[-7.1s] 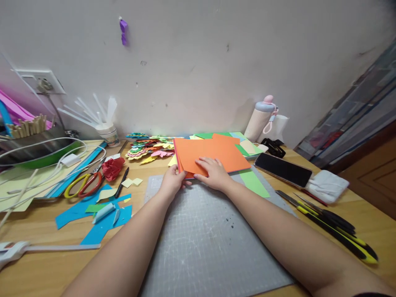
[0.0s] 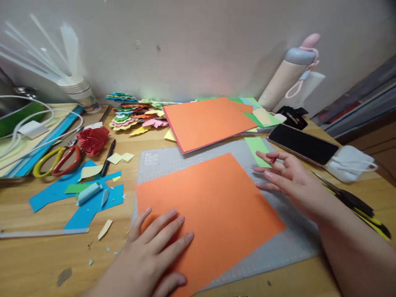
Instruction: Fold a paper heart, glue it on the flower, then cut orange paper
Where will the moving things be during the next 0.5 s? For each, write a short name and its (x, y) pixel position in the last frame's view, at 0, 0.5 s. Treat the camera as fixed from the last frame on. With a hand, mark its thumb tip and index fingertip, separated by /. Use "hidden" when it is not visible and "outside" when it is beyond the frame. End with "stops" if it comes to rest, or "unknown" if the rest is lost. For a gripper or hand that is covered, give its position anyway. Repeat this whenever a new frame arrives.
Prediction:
orange paper sheet: (204, 216) (212, 225)
red and black pencil: (272, 160) (281, 161)
left hand: (180, 269)/(193, 237) (186, 252)/(197, 242)
right hand: (264, 170)/(266, 159) (275, 168)/(273, 159)

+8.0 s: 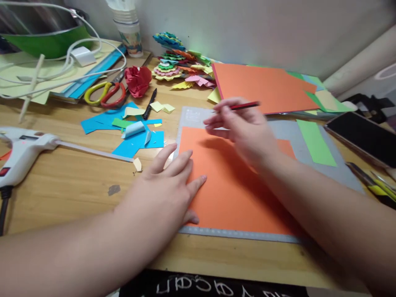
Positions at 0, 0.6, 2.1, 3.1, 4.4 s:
orange paper sheet: (234, 181) (247, 180) stops
red and black pencil: (238, 107) (330, 156) (326, 160) (322, 160) (320, 159)
left hand: (200, 210)/(201, 181) (200, 209)/(203, 184) (199, 212)/(203, 178) (189, 209)/(203, 180) (183, 219)/(180, 151)
right hand: (224, 109)/(221, 112) (306, 156)/(321, 148) (296, 159)/(312, 154) (293, 161)/(307, 154) (292, 159)/(302, 154)

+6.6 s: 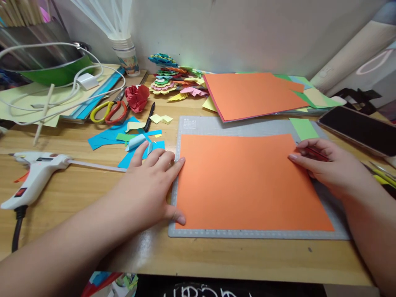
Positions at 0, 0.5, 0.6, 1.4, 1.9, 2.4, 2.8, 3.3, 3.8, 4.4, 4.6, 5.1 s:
red and black pencil: (314, 153) (315, 153) (315, 153) (316, 153) (278, 213) (281, 214) (280, 248) (278, 249) (279, 251) (278, 250) (277, 251) (224, 143)
left hand: (187, 219)/(184, 163) (188, 219)/(184, 163) (188, 219)/(184, 163) (187, 218)/(185, 162) (183, 214)/(183, 161) (233, 227)/(232, 190) (234, 224)/(231, 187) (232, 220)/(231, 187) (230, 221)/(230, 188) (230, 222)/(230, 186) stops
right hand: (288, 156)/(299, 150) (288, 159)/(299, 150) (288, 159)/(299, 150) (293, 153)/(301, 150) (272, 209)/(250, 212) (264, 211)/(260, 214) (260, 239)/(268, 249) (259, 239)/(267, 250) (259, 241)/(268, 252) (259, 241)/(267, 252) (256, 241)/(267, 253) (219, 138)/(225, 145)

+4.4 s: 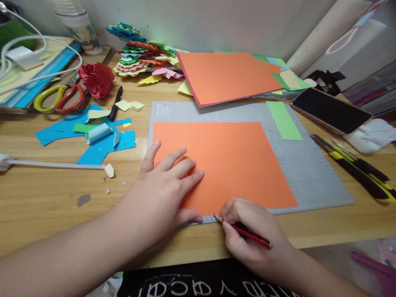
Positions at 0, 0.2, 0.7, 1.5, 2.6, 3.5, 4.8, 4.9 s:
red and black pencil: (244, 231) (242, 231) (185, 128) (166, 116) (162, 116) (145, 127) (156, 143) (156, 143)
left hand: (202, 210)/(202, 174) (203, 213)/(202, 175) (203, 212)/(201, 176) (186, 193)/(177, 162) (187, 190)/(177, 164) (193, 192)/(182, 167) (191, 193)/(179, 171) (191, 193)/(179, 171)
right hand: (228, 225)/(233, 234) (225, 225)/(233, 235) (181, 123)/(187, 131) (157, 119)/(159, 119) (155, 126)/(159, 120) (132, 122)/(135, 140) (148, 152)/(154, 151) (148, 152)/(153, 153)

